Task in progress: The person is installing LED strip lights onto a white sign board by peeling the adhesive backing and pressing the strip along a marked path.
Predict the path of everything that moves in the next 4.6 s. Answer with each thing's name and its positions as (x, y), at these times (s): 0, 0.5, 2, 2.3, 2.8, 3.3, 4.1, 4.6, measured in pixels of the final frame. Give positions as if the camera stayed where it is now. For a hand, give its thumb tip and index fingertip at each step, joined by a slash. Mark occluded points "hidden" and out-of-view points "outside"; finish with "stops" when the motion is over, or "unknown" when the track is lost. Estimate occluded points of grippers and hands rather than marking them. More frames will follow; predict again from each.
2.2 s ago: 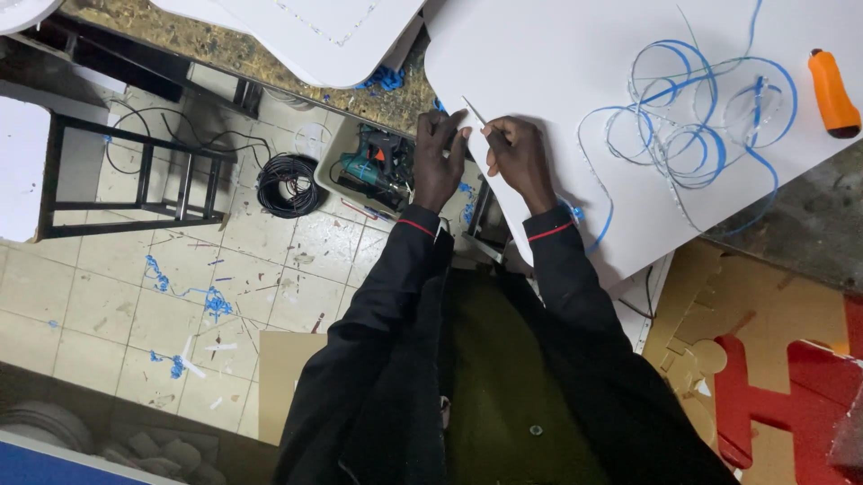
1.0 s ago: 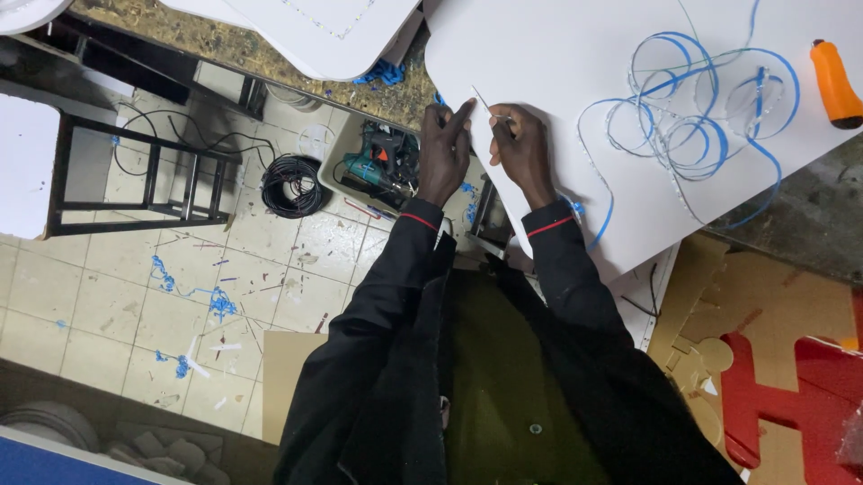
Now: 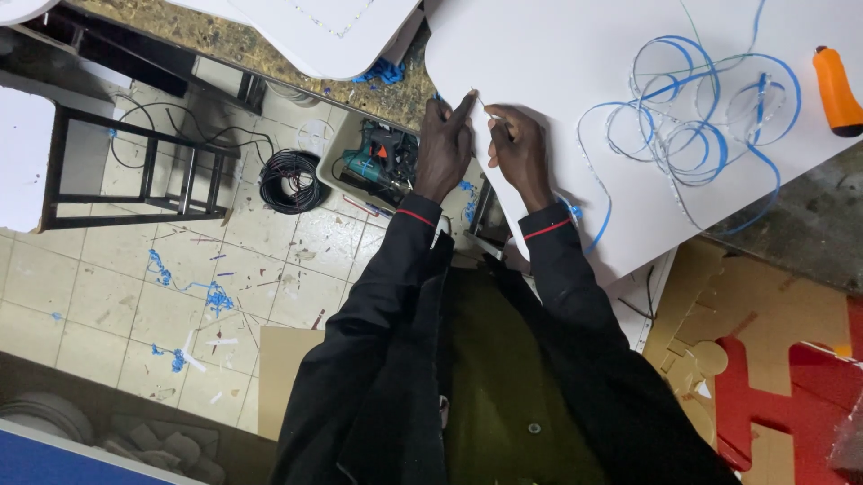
left hand: (464, 120)/(474, 89) (464, 120)/(472, 90) (465, 118)/(471, 87) (456, 103)/(468, 87) (460, 102)/(470, 90) (458, 103)/(471, 87) (459, 105)/(469, 90) (460, 135)/(481, 103)
right hand: (492, 122)/(485, 108) (496, 120)/(488, 108) (499, 121)/(487, 107) (498, 122)/(486, 107) (499, 128)/(489, 109) (499, 138)/(489, 121) (501, 143)/(490, 121) (503, 151)/(490, 121)

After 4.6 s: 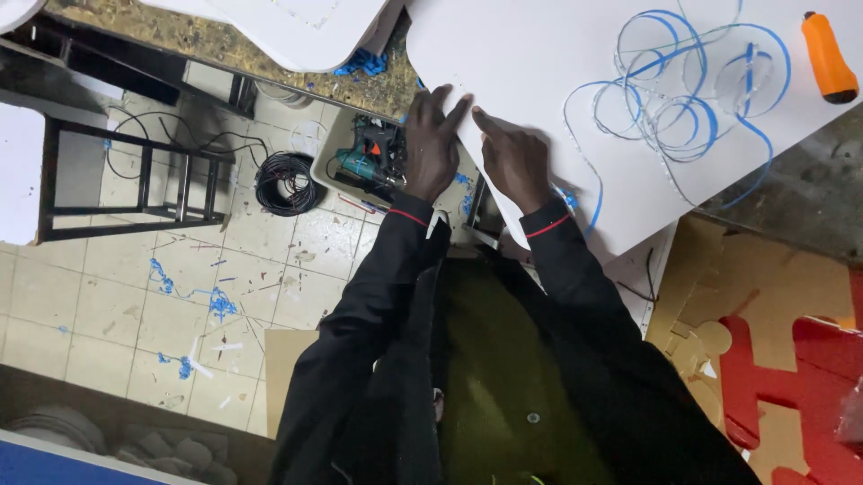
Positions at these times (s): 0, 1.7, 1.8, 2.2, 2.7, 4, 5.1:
LED strip with blue backing: (667, 90) (677, 95) (674, 98) (673, 95) (677, 94) (682, 95) (681, 79)
white sign board: (620, 89) (620, 89) (620, 89) (620, 89) (620, 89) (620, 89) (669, 92)
right hand: (490, 139)/(475, 109) (509, 132)/(502, 112) (513, 134)/(505, 116) (517, 142)/(508, 124) (513, 143)/(507, 124) (519, 159)/(508, 127) (516, 130)/(516, 104)

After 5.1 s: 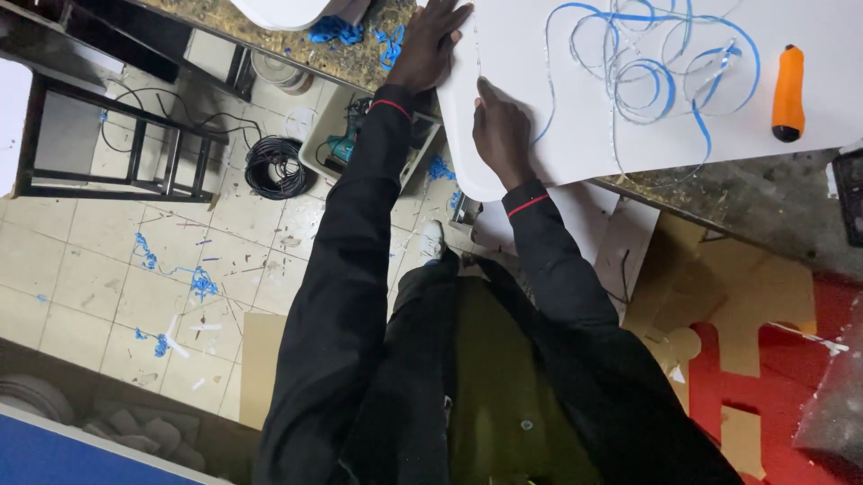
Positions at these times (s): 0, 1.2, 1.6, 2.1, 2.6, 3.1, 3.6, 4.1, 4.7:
LED strip with blue backing: (636, 61) (637, 69) (636, 70) (632, 73) (634, 75) (631, 79) (631, 79) (643, 65) (618, 74)
orange utility knife: (787, 93) (787, 93) (787, 93) (787, 93) (787, 93) (787, 93) (787, 93) (785, 82) (764, 108)
left hand: (462, 31)/(472, 5) (480, 46)/(470, 5) (478, 44)/(470, 5) unknown
right hand: (480, 103)/(481, 78) (494, 172)/(490, 149) (494, 170)/(485, 153) (492, 171)/(482, 154) (490, 173)/(479, 154) (493, 175)/(478, 156) (498, 178)/(489, 159) (772, 114)/(788, 85) (483, 135)/(484, 137)

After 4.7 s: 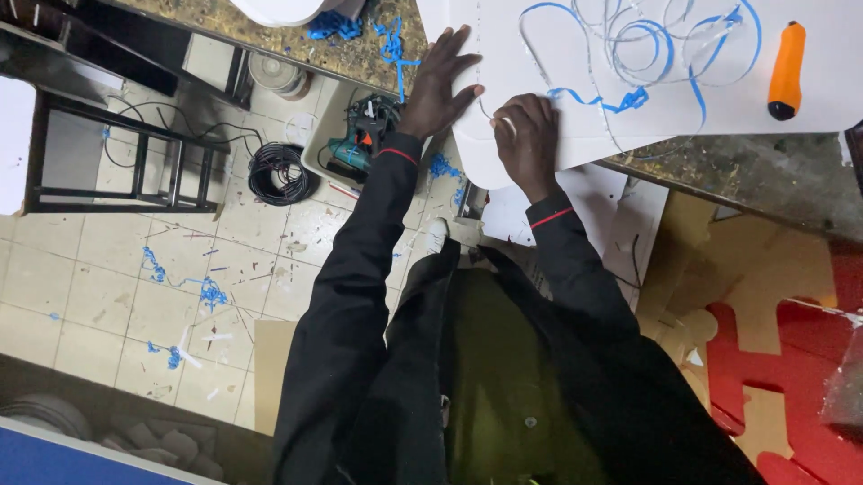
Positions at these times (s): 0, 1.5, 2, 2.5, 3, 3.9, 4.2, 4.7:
LED strip with blue backing: (631, 47) (629, 46) (631, 44) (634, 44) (636, 45) (646, 61) (677, 41) (682, 34)
white sign board: (631, 65) (631, 65) (631, 65) (631, 65) (631, 65) (631, 65) (664, 52) (668, 53)
left hand: (484, 86)/(481, 57) (486, 98)/(482, 63) (487, 103)/(483, 64) (487, 107)/(484, 67) (489, 108)/(487, 69) (486, 107)/(487, 69) (489, 102)/(490, 77) (520, 139)/(519, 117)
right hand: (495, 118)/(496, 121) (489, 107)/(498, 115) (484, 105)/(499, 112) (485, 106)/(497, 110) (500, 110)/(496, 112) (634, 60)/(635, 49) (584, 89)/(578, 83) (551, 108)/(571, 110)

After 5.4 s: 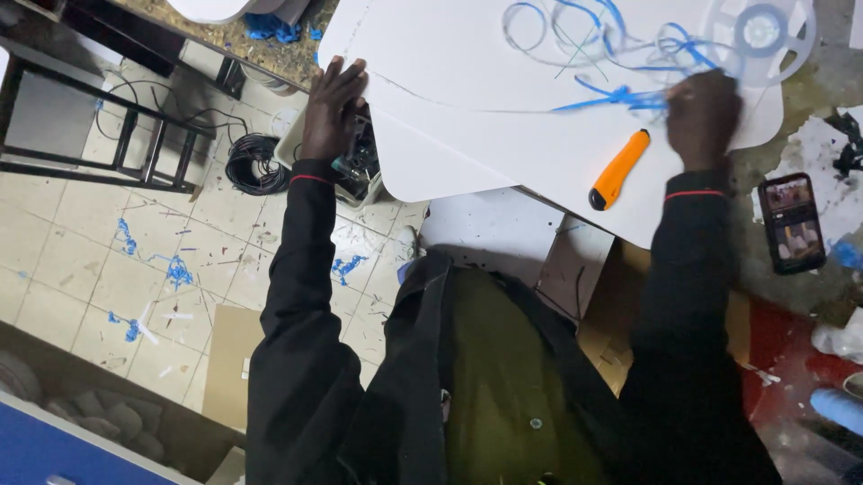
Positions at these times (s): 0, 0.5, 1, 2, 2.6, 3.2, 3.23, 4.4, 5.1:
LED strip with blue backing: (607, 54) (594, 46) (589, 42) (621, 57) (621, 58) (628, 58) (628, 58) (631, 103) (632, 100)
white sign board: (553, 74) (528, 68) (529, 78) stops
left hand: (362, 94)/(370, 73) (357, 89)/(360, 63) (360, 90)/(360, 56) (360, 91)/(368, 63) (420, 125)/(412, 86) (470, 153)/(453, 110) (470, 153)/(452, 109) (468, 149)/(451, 104) (534, 201)/(533, 159)
right hand: (684, 101)/(671, 97) (423, 88)/(421, 67) (439, 93)/(442, 100) (474, 121)/(452, 117) (474, 122)/(451, 118) (483, 121)/(480, 118) (489, 123)/(487, 122) (539, 154)/(543, 169) (535, 155)/(543, 168)

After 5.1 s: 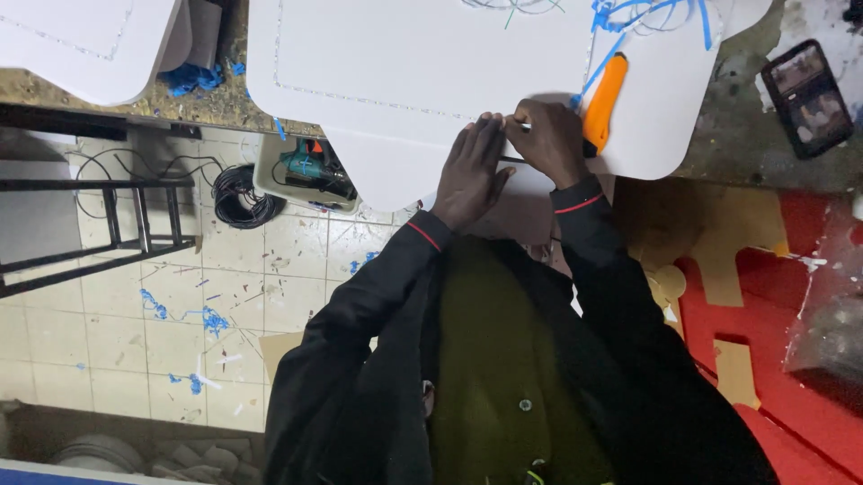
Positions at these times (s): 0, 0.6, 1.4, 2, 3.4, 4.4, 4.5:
LED strip with blue backing: (593, 27) (595, 9) outside (578, 41) (631, 55) (644, 80) (646, 79)
orange utility knife: (603, 104) (609, 98) (410, 60) stops
white sign board: (483, 61) (483, 61) (483, 61) (496, 83) (510, 94) stops
left hand: (521, 168)/(506, 125) (513, 161)/(509, 124) (486, 167)/(482, 127) (489, 173)/(471, 131) (491, 168)/(469, 127) (491, 167)/(462, 120) (492, 168)/(462, 122)
right hand: (508, 119)/(520, 130) (597, 115)/(645, 82) (481, 138)/(487, 108) (513, 149)/(514, 143) (562, 155)/(550, 147) (571, 161)/(555, 157) (572, 160)/(556, 157)

